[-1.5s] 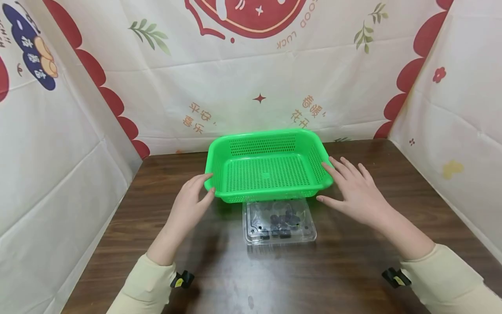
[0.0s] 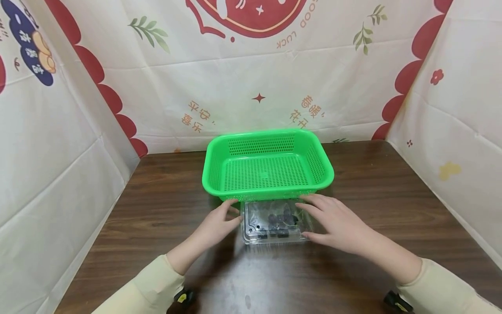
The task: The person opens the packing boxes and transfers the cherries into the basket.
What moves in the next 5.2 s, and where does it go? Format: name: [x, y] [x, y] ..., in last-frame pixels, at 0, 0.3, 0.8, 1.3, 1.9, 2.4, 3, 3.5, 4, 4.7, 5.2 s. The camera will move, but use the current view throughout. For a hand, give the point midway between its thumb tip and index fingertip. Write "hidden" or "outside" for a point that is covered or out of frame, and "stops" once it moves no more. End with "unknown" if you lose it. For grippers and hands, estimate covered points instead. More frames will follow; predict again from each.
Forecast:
clear plastic clamshell box: [278, 221] [277, 221] [277, 221] [277, 221] [278, 223] [279, 225] [285, 230] [287, 233] [288, 233] [287, 230] [286, 230]
left hand: [248, 207] [251, 204] [252, 207] [253, 208] [258, 212] [258, 214] [261, 216] [262, 223] [264, 231] [266, 236] [266, 237]
right hand: [306, 219] [304, 224] [305, 226] [305, 226] [307, 229] [308, 232] [319, 231] [321, 227] [317, 220] [310, 213] [309, 209]

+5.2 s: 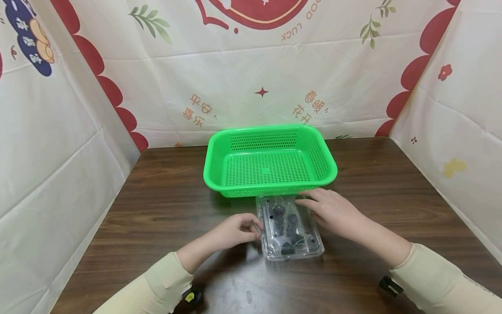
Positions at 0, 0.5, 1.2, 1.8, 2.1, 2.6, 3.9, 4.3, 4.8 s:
left hand: [268, 234] [268, 230] [269, 241] [272, 248] [273, 250] [274, 251] stops
right hand: [312, 206] [309, 213] [281, 249] [278, 249] stops

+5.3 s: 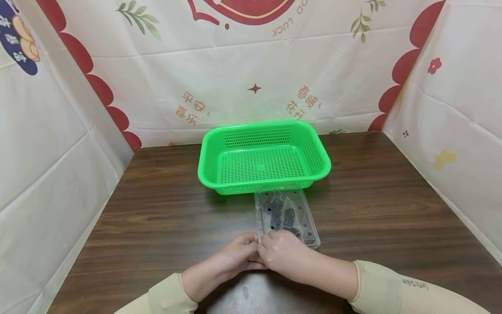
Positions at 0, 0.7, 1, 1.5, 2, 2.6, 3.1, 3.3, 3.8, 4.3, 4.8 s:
left hand: [273, 249] [277, 247] [273, 242] [270, 226] [270, 217] [266, 207] [265, 197] stops

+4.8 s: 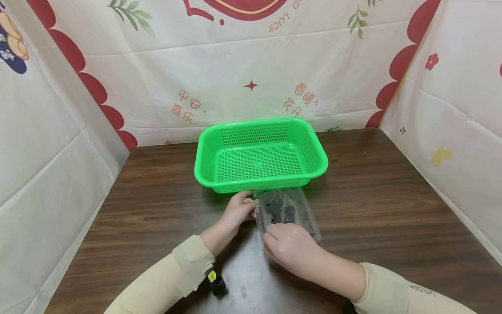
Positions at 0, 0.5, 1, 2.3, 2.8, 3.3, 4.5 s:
clear plastic clamshell box: [286, 217] [287, 217] [286, 217] [281, 219] [281, 221] [286, 221] [299, 218]
left hand: [264, 196] [266, 199] [267, 197] [262, 199] [262, 202] [262, 202] [257, 208]
right hand: [276, 240] [278, 238] [278, 237] [294, 238] [313, 241] [332, 234] [380, 236]

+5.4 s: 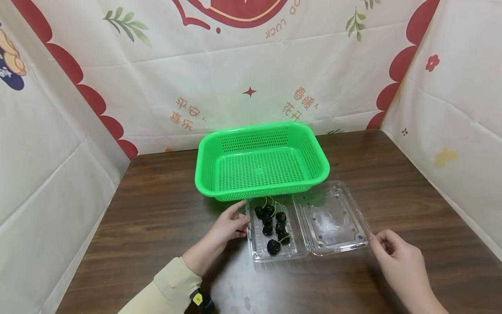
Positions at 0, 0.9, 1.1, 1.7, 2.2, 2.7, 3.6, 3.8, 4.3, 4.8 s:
left hand: [256, 209] [255, 208] [255, 208] [254, 208] [247, 206] [246, 194] [222, 162] [220, 160] [213, 154] [206, 155]
right hand: [381, 241] [371, 250] [368, 251] [368, 248] [348, 233] [320, 232] [301, 229] [298, 230] [298, 230] [302, 236]

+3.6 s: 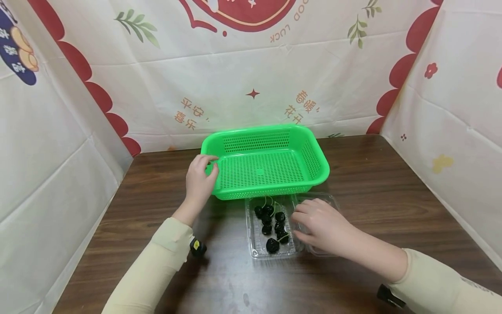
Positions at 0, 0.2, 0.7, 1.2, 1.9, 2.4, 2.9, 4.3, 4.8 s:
pair of dark cherries with stems: [278, 242] [278, 242] [278, 242] [278, 242] [277, 242] [286, 240] [284, 222] [291, 168] [295, 161]
left hand: [224, 161] [222, 159] [215, 154] [209, 154] stops
right hand: [301, 228] [298, 228] [298, 229] [301, 235] [299, 235] [298, 226] [297, 214] [312, 161] [313, 152]

